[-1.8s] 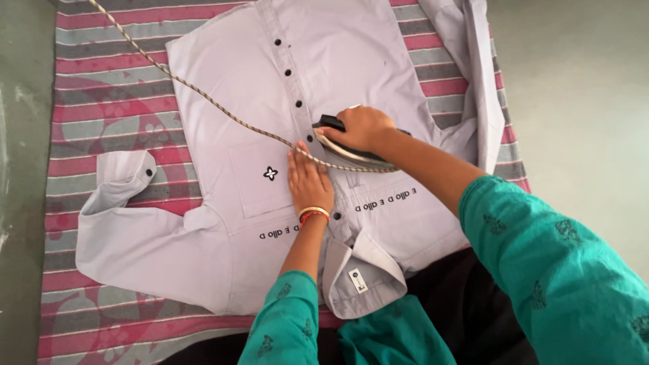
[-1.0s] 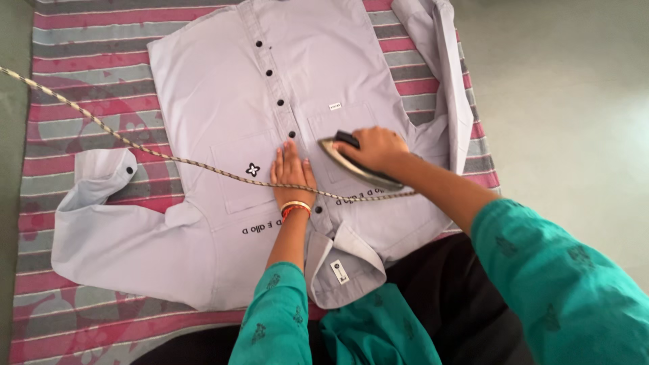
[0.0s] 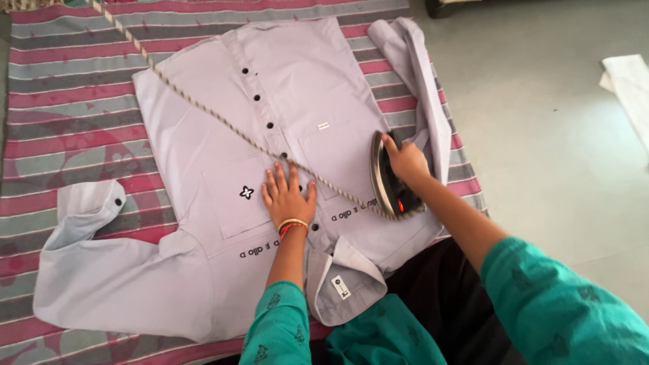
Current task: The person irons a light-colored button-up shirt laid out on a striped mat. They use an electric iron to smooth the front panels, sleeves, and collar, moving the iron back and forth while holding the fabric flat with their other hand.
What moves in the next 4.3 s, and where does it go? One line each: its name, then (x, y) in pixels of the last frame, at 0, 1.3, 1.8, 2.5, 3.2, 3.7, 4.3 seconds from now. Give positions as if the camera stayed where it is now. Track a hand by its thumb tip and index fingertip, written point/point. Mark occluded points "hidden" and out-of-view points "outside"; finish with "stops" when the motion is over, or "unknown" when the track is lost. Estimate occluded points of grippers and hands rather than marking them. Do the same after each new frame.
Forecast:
black and silver corded electric iron: (394, 176) (322, 112) (320, 130) (288, 74) (274, 55) (312, 51) (364, 91)
left hand: (312, 183)/(290, 161) (274, 127)/(263, 108) (271, 126)/(257, 107) (276, 124)/(259, 105) stops
right hand: (383, 136)/(397, 157) (295, 98)/(315, 102) (290, 124)/(307, 123) (257, 62)/(277, 64) (239, 32)/(264, 36) (292, 11)/(314, 25) (351, 52)/(373, 67)

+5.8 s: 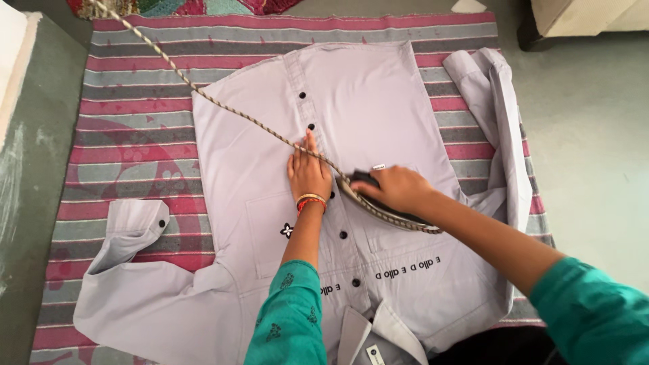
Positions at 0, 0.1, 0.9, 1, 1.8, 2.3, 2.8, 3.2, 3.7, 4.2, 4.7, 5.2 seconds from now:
black and silver corded electric iron: (385, 202) (380, 189) (339, 77) (347, 74) (357, 83) (404, 74) (410, 128) (368, 109) (349, 145) (388, 242) (418, 272) (467, 242)
left hand: (322, 157)/(305, 132) (322, 158)/(305, 132) (319, 159)/(312, 135) (319, 159)/(310, 135) (319, 157)/(312, 134) (321, 155)/(313, 134) (322, 154)/(314, 134) (325, 156)/(314, 139) (320, 165)/(307, 145) (327, 202)/(317, 183) (350, 249)/(328, 227) (359, 250)/(337, 226)
right hand: (355, 188)/(378, 185) (349, 171)/(375, 173) (316, 38)/(341, 50) (325, 32)/(350, 46) (329, 54)/(352, 64) (392, 28)/(415, 42) (385, 102)/(405, 108) (338, 81)/(364, 91) (315, 118)/(342, 127) (352, 228)/(375, 222) (381, 254)/(406, 249) (451, 209)/(466, 210)

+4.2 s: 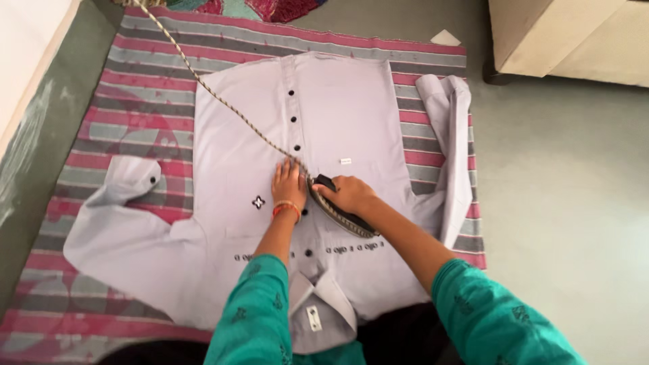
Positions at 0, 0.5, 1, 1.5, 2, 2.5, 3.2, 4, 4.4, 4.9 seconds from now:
black and silver corded electric iron: (343, 207) (362, 232) (404, 216) (390, 188) (349, 193) (355, 227) (387, 149) (336, 163) (357, 231) (371, 251)
left hand: (301, 177)/(296, 160) (313, 216)/(298, 195) (320, 216)/(305, 194) (326, 211)/(307, 187) (320, 210)/(304, 188) (315, 212)/(314, 192) (326, 210)/(315, 187) (325, 211)/(311, 188) (316, 221)/(305, 201) (320, 235)/(306, 213)
right hand: (315, 188)/(336, 192) (334, 210)/(356, 216) (394, 186)/(408, 191) (384, 154)/(399, 164) (335, 168)/(350, 170) (340, 205)/(355, 204) (385, 117)/(399, 126) (317, 142)/(332, 142) (336, 211)/(352, 207) (352, 235)/(367, 228)

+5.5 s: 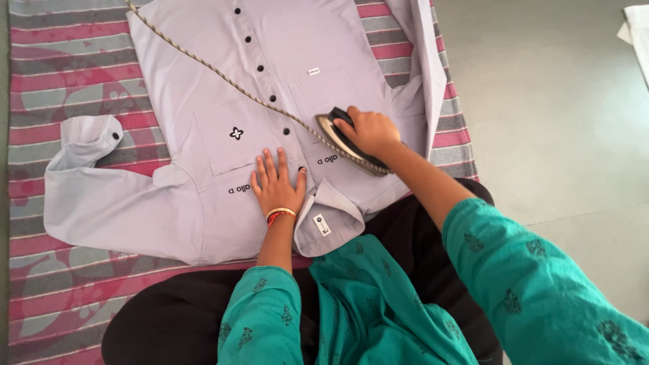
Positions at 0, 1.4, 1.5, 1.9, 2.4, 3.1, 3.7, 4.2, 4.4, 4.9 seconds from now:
black and silver corded electric iron: (354, 141) (356, 140) (353, 152) (347, 172) (310, 106) (352, 87) (355, 156) (310, 99) (297, 67) (279, 20)
left hand: (302, 171)/(279, 148) (303, 172)/(280, 149) (301, 171)/(281, 150) (297, 173)/(283, 150) (297, 172)/(281, 150) (295, 170)/(279, 148) (295, 170)/(283, 150) (281, 102)/(261, 85) (281, 99)/(263, 82) (270, 63)/(252, 46)
right hand: (337, 121)/(353, 119) (333, 123)/(350, 119) (330, 137)/(347, 133) (324, 160)/(341, 153) (285, 77)/(307, 80) (339, 49)/(358, 60) (335, 130)/(356, 133) (290, 72)/(311, 75) (274, 42)/(295, 46) outside

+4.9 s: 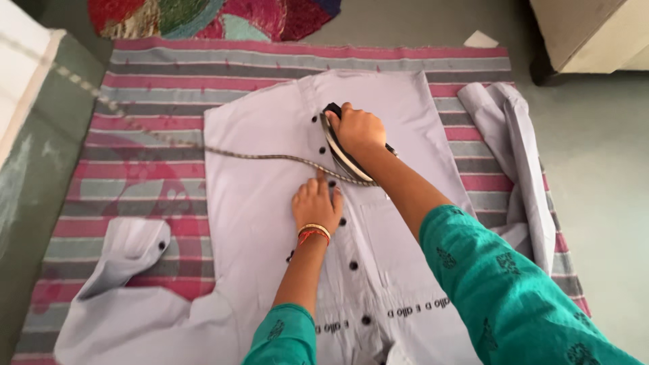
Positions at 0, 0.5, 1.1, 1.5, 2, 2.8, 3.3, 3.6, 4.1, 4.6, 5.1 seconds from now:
black and silver corded electric iron: (351, 144) (363, 97) (431, 118) (435, 192) (419, 264) (365, 192) (407, 275) (434, 327) (440, 206) (452, 226) (508, 312)
left hand: (336, 188)/(319, 168) (336, 161)/(309, 141) (341, 167)/(321, 137) (366, 231)/(342, 191) (380, 285)/(358, 249) (371, 287)/(359, 252) (363, 277)/(342, 245) (354, 277)/(332, 248) (356, 273)/(327, 248) (361, 272)/(332, 247) (362, 270)/(333, 245)
right hand: (326, 113)/(348, 118) (348, 61)/(368, 66) (424, 80)/(442, 89) (418, 157)/(438, 162) (396, 243)/(413, 231) (338, 166)/(359, 162) (376, 256)/(397, 244) (401, 311)/(418, 292) (425, 168)/(444, 174) (445, 185)/(464, 195) (499, 265)/(518, 275)

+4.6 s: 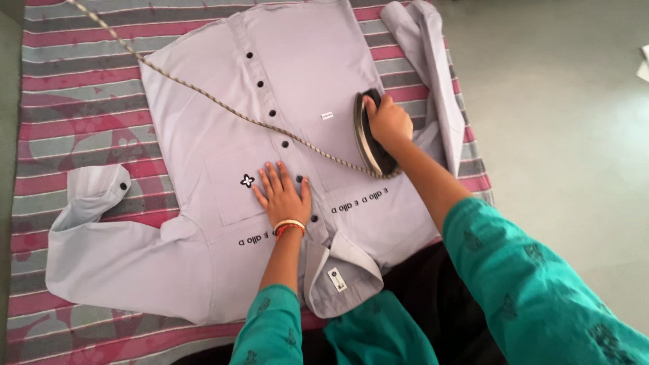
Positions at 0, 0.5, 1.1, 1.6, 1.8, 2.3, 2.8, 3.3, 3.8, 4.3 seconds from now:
black and silver corded electric iron: (376, 135) (415, 190) (348, 183) (314, 133) (316, 143) (364, 222) (342, 220) (233, 179) (202, 89) (248, 83)
left hand: (304, 180)/(277, 163) (305, 178)/(278, 161) (298, 184)/(280, 165) (296, 182)/(277, 163) (295, 182)/(277, 164) (306, 217)/(295, 192) (251, 198)/(193, 187) (163, 184)/(134, 168) (220, 175)/(192, 149) (220, 174)/(194, 152)
right hand: (366, 98)/(384, 108) (405, 153)/(423, 162) (324, 158)/(348, 159) (285, 113)/(305, 108) (290, 123)/(309, 121) (340, 208)/(358, 199) (320, 202)/(340, 198) (212, 159)/(231, 155) (179, 61)/(198, 59) (226, 52)/(247, 58)

